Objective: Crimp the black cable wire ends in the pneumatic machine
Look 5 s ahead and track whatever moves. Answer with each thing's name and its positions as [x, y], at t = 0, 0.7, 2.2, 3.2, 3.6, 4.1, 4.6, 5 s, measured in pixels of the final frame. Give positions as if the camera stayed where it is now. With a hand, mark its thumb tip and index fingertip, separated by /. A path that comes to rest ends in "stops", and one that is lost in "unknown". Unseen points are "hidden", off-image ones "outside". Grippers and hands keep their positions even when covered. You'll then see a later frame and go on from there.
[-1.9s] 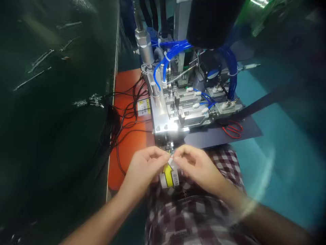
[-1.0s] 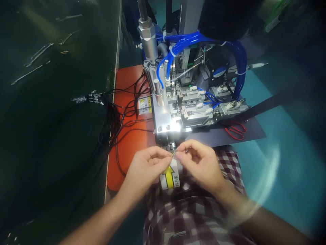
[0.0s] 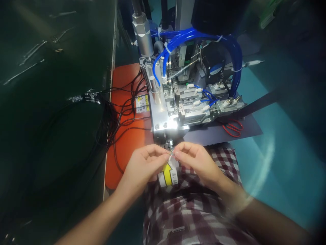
left hand: [172, 155]/[168, 159] [173, 155]/[169, 157] [176, 164]/[170, 167] [174, 159]/[170, 163] [173, 156]/[168, 160] stops
right hand: [172, 152]/[175, 157] [172, 154]/[174, 157] [172, 161]/[174, 164] [175, 156]/[176, 160] [174, 155]/[171, 152] [170, 155]/[173, 158] [175, 153]/[175, 158] [172, 160]/[172, 164]

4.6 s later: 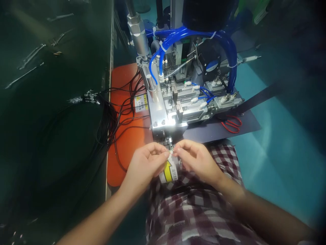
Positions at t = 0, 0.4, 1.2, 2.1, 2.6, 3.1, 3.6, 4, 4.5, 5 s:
right hand: [173, 150]/[174, 154] [171, 156]/[171, 160] [172, 153]/[174, 154] [176, 154]/[177, 155] [176, 154]/[178, 159] [172, 152]/[176, 155] [173, 154]/[176, 157] [171, 152]/[174, 157] [169, 153]/[173, 157] [171, 151]/[173, 155]

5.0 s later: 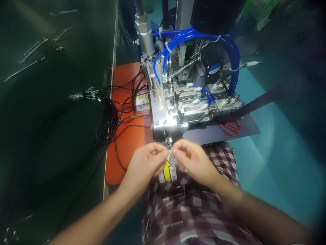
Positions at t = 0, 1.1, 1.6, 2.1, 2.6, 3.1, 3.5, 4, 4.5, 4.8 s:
black cable with stripped wire ends: [115, 146] [110, 150] [110, 150] [110, 152] [110, 151] [110, 150] [111, 150] stops

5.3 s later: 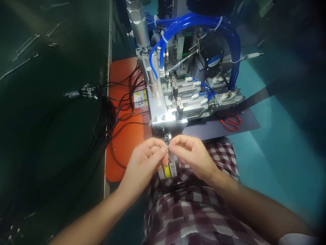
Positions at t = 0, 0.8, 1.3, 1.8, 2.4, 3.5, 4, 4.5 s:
black cable with stripped wire ends: [111, 148] [111, 148] [112, 148] [112, 147] [111, 140] stops
left hand: [168, 148]/[167, 153] [169, 148]/[168, 154] [170, 147]/[168, 152] [171, 148]/[170, 153] [160, 142]/[170, 138] stops
right hand: [169, 150]/[170, 151] [169, 150]/[171, 151] [168, 148]/[172, 152] [170, 146]/[173, 151] [172, 134]/[176, 139] stops

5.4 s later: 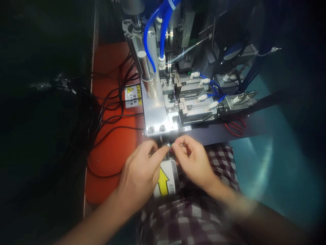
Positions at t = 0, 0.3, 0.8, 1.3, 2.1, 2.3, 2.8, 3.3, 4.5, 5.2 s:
black cable with stripped wire ends: [89, 157] [89, 156] [87, 157] [86, 158] [85, 158] [85, 158] [86, 158] [87, 157] [83, 162] [81, 179]
left hand: [157, 155]/[167, 148] [157, 155]/[168, 148] [156, 155]/[167, 148] [157, 155]/[168, 148] [156, 155]/[167, 147] [158, 156]/[168, 148] [158, 155]/[168, 147] [158, 156]/[168, 148] [128, 173]/[135, 166] [159, 160]/[170, 152]
right hand: [172, 145]/[175, 151] [173, 145]/[174, 148] [173, 144]/[173, 148] [172, 143]/[174, 148] [170, 143]/[171, 147] [172, 141]/[173, 147] [174, 152]/[173, 155] [177, 140]/[177, 151] [171, 144]/[177, 151] [172, 144]/[178, 152]

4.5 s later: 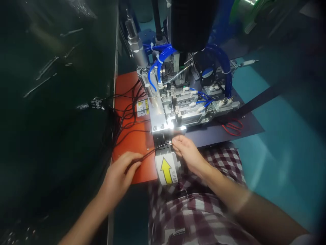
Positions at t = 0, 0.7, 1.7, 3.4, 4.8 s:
black cable with stripped wire ends: [113, 150] [112, 161] [107, 146] hidden hidden
black cable with stripped wire ends: hidden hidden hidden [78, 168] [115, 141]
left hand: [140, 161]/[145, 157] [162, 151]/[170, 146] [125, 157]/[136, 153] [85, 182]/[93, 181] [155, 161]/[160, 161]

